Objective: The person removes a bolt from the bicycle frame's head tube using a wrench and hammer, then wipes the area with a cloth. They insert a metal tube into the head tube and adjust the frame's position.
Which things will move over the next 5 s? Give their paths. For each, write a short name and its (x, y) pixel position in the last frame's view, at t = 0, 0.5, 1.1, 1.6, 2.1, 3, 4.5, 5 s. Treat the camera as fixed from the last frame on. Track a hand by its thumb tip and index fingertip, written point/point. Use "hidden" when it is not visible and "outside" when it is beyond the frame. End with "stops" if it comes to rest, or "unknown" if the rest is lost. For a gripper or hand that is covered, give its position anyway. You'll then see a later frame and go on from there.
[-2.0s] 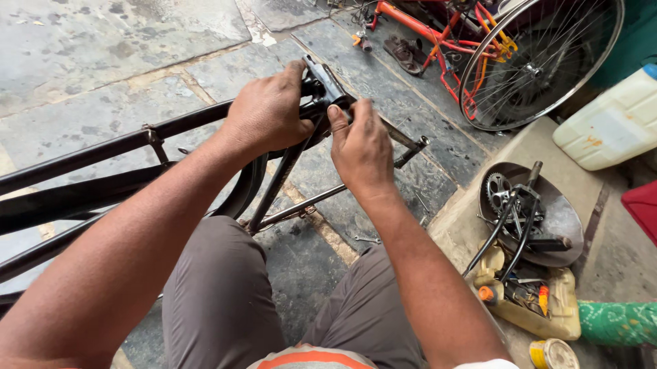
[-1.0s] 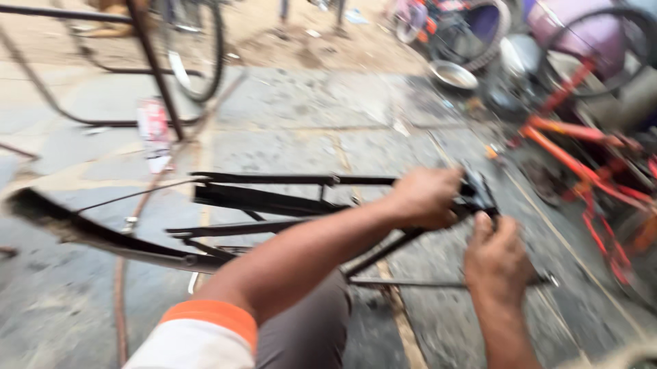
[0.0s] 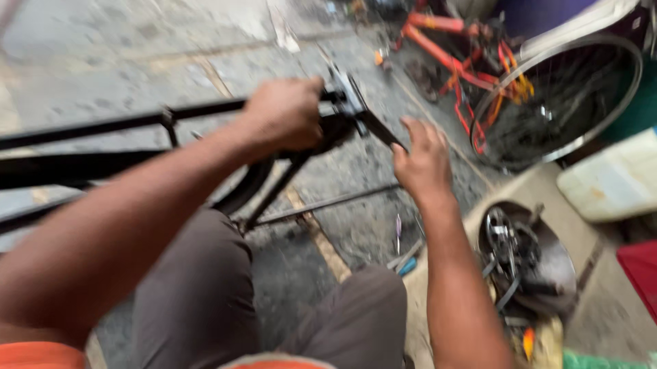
black bicycle frame: (287, 172) (290, 168) (289, 166) (313, 164) (342, 259) (334, 203) (327, 111) (304, 118)
left hand: (313, 125)/(313, 99) (288, 119)/(302, 94) (307, 120)/(310, 95) (314, 183)/(310, 120) (326, 304)/(333, 243) (309, 235)/(315, 176) (323, 64)/(321, 63) (291, 54)/(294, 59)
right hand: (395, 145)/(403, 121) (358, 135)/(375, 139) (366, 134)/(377, 134) (387, 161)/(391, 162) (403, 231)/(411, 239) (399, 193)/(398, 196) (400, 117)/(407, 121) (350, 144)/(367, 144)

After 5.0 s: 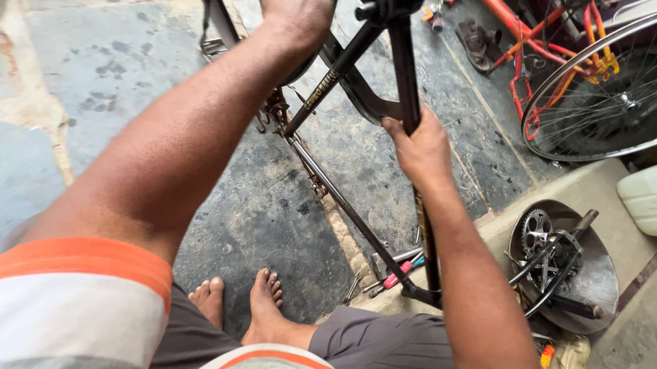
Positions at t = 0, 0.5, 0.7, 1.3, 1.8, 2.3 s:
black bicycle frame: (328, 82) (302, 65) (270, 68) (224, 49) (197, 28) (204, 41)
left hand: outside/(324, 4) (381, 44)/outside (316, 42)/outside (161, 25)/(165, 2) outside outside
right hand: (380, 121)/(401, 121) (364, 95)/(350, 106) (319, 78)/(298, 81) (297, 127)/(299, 123) outside outside

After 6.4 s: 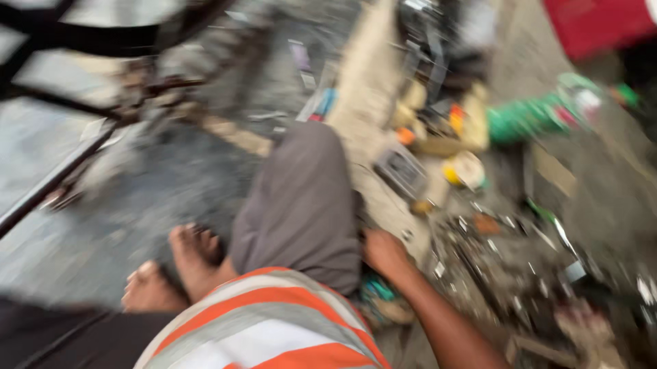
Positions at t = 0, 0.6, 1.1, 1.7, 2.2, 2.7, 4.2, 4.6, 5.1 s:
black bicycle frame: (56, 97) hidden hidden hidden hidden hidden outside outside outside
teal patterned cloth: (382, 299) (382, 299) (386, 286) (370, 246) (320, 233) (383, 310) hidden hidden hidden
thin bent metal wire: hidden (383, 182) (383, 182) (383, 182) (383, 182) (383, 182) hidden (154, 57) (161, 81)
left hand: (137, 203)/(79, 149) (231, 162)/(223, 181) (316, 154)/(309, 131) (318, 218)/(317, 183) (316, 206)/(320, 202) (270, 192)/(272, 195) outside outside outside
right hand: (364, 247)/(367, 240) (361, 254)/(363, 250) (351, 289)/(350, 293) (386, 246)/(388, 232) (350, 240)/(363, 206) (390, 235)/(389, 232) (209, 76)/(215, 71) (155, 67)/(159, 61) (147, 71)/(152, 69)

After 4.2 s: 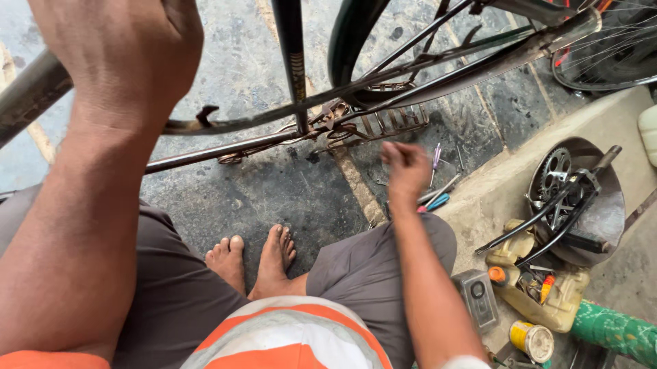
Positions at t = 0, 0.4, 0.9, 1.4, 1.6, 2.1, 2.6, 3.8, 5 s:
black bicycle frame: (294, 62) (289, 40) (288, 31) stops
thin bent metal wire: hidden (356, 111) (352, 129) (357, 114) (356, 115) (353, 118) (350, 121) (349, 123) hidden
left hand: outside outside/(171, 7) outside outside outside outside outside outside outside/(165, 6)
right hand: (389, 146)/(395, 146) (346, 114)/(351, 112) (342, 115)/(346, 115) (345, 116)/(351, 116) (342, 117)/(345, 117) (348, 116)/(349, 116) (345, 120)/(347, 123) (343, 121)/(345, 123) (339, 122)/(341, 121)

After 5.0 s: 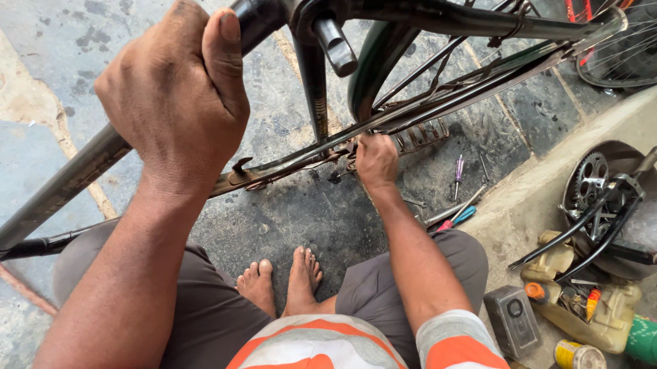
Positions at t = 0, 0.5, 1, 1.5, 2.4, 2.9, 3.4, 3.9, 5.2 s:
thin bent metal wire: hidden (391, 134) (381, 149) (382, 138) (367, 148) (370, 137) (390, 137) (379, 133) (373, 136)
right hand: (360, 145)/(362, 143) (364, 142)/(368, 142) (365, 134)/(365, 137) (361, 133)/(360, 137) (340, 141)/(344, 143) (361, 135)/(364, 138) (360, 139)/(363, 138) (381, 132)/(384, 132) (365, 130)/(368, 136)

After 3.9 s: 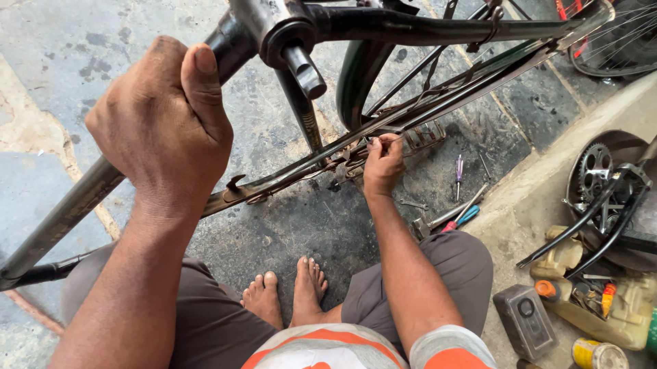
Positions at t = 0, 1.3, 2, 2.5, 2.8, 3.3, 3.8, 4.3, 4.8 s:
right hand: (377, 140)/(379, 140) (362, 139)/(365, 144) (374, 138)/(366, 140) (367, 143)/(365, 148) (372, 144)/(367, 147) (366, 147)/(366, 149) (365, 146)/(367, 148) (360, 145)/(365, 154) (362, 145)/(364, 146)

